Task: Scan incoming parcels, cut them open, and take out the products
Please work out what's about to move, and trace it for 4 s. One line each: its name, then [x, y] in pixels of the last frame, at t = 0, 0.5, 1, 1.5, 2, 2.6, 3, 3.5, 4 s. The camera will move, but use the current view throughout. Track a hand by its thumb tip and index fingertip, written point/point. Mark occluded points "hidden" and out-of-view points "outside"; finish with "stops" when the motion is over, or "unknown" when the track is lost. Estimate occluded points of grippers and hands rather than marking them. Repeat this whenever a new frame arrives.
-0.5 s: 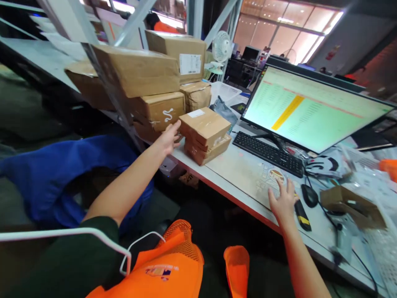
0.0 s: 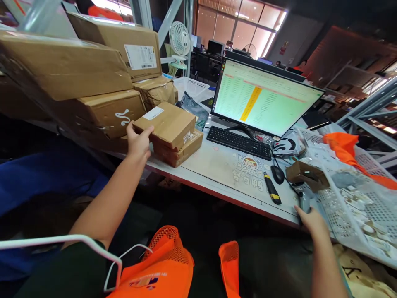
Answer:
black and yellow utility knife: [272, 189] [272, 189] [272, 189] [272, 189] [269, 183] [266, 178] [270, 185] [232, 199] [266, 189]
gray barcode scanner: [306, 201] [323, 213] [272, 206] [303, 202] stops
small flat cardboard box with yellow and white labels: hidden [190, 137] [223, 167] [213, 167] [214, 165] [215, 168] [221, 168] stops
left hand: [152, 127]/[135, 120] [180, 152]/[167, 133] [212, 184]/[222, 194] [200, 177]/[209, 175] [204, 178]/[209, 171] [203, 173]/[205, 161] [226, 150]/[223, 151] [222, 187]/[222, 170] [219, 186]/[221, 172]
right hand: [296, 204]/[307, 206] [309, 211]/[304, 202] [264, 223]/[262, 217] [298, 200]/[301, 203] [250, 156]/[255, 151] [261, 172]/[267, 170] [268, 190]/[270, 182] [237, 202]/[236, 194] [265, 194]/[265, 188]

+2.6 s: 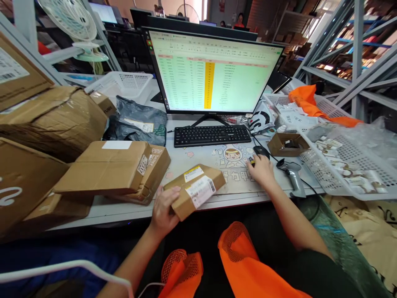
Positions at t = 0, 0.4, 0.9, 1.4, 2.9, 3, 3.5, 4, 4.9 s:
black and yellow utility knife: [252, 162] [259, 171] [228, 205] [257, 177] [225, 216] [226, 212] [226, 210] [226, 204] [221, 201]
small flat cardboard box with yellow and white labels: [195, 190] [203, 179] [203, 179] [202, 179] [195, 192] [195, 192] [195, 192] [195, 192] [215, 192]
left hand: [182, 202]/[179, 190] [201, 158]/[199, 157] [213, 201]/[205, 180] [208, 202]/[205, 183] [206, 217]/[200, 198] [205, 217]/[200, 198] [204, 216]/[201, 199] [206, 217]/[202, 200] [218, 222]/[209, 203]
right hand: [246, 161]/[251, 155] [260, 180]/[259, 170] [234, 212]/[230, 203] [258, 187]/[256, 179] [233, 224]/[227, 215] [233, 221]/[227, 212] [232, 217]/[227, 209] [233, 207]/[228, 199] [228, 207]/[224, 197]

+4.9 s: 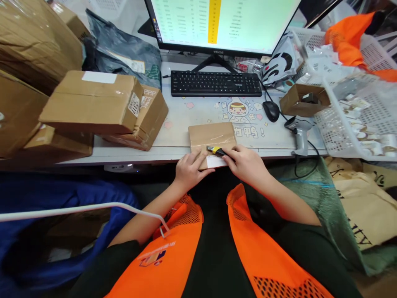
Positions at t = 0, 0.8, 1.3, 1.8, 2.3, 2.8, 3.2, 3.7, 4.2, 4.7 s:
black and yellow utility knife: [219, 151] [212, 145] [218, 144] [280, 136] [263, 137] stops
small flat cardboard box with yellow and white labels: [213, 143] [210, 144] [212, 144] [213, 144] [212, 148] [213, 149] [212, 142] [208, 150] [205, 151] [204, 149]
left hand: [214, 169]/[207, 153] [215, 168]/[207, 153] [214, 168]/[207, 152] [212, 168]/[205, 153] [239, 132]/[236, 136] [233, 136]/[229, 129] [225, 114]/[230, 112] [207, 107]/[206, 104] [214, 161]/[206, 154] [177, 157]/[171, 159]
right hand: [225, 156]/[221, 149] [217, 145]/[216, 145] [223, 144]/[227, 147] [274, 139]/[276, 139] [231, 145]/[236, 136] [228, 148]/[230, 140] [237, 152]/[237, 149] [240, 166]/[236, 165] [236, 164]/[230, 161] [232, 161]/[227, 157]

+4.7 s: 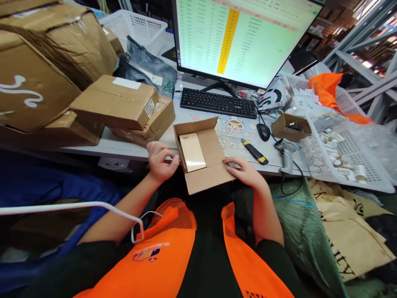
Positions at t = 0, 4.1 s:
glossy cream product box: [192, 151] [231, 158]
left hand: [178, 155]/[171, 158] [228, 169]/[223, 151]
right hand: [225, 168]/[221, 164] [236, 174]/[241, 167]

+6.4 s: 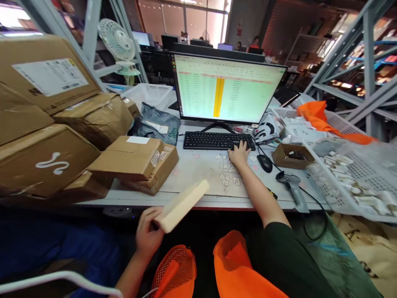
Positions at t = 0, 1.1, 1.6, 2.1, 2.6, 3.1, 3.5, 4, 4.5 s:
black and yellow utility knife: [273, 195] [273, 195] [273, 195] [273, 195] [273, 195] [273, 195] [252, 178] [229, 214] [222, 210]
gray barcode scanner: [293, 190] hidden [296, 188] [269, 200] [289, 176] [293, 185] stops
cardboard box with white label and swirl logo: [127, 157] [126, 162] [174, 182] [202, 189] [172, 192] [183, 186] [188, 185] [210, 181] [210, 182]
left hand: [164, 216]/[160, 212] [113, 167]/[103, 167] [171, 203]/[175, 199] [186, 205]/[194, 208] [167, 205]/[154, 195] [177, 201]/[162, 193] [175, 169]/[167, 162] [205, 204]/[203, 182] [201, 201]/[201, 181]
right hand: [229, 150]/[234, 146] [265, 166]/[266, 161] [285, 187]/[289, 185] [263, 215]/[257, 202] [285, 174]/[289, 173] [233, 146]/[237, 143] [249, 179]/[253, 172] [235, 222]/[231, 210] [223, 216]/[222, 205]

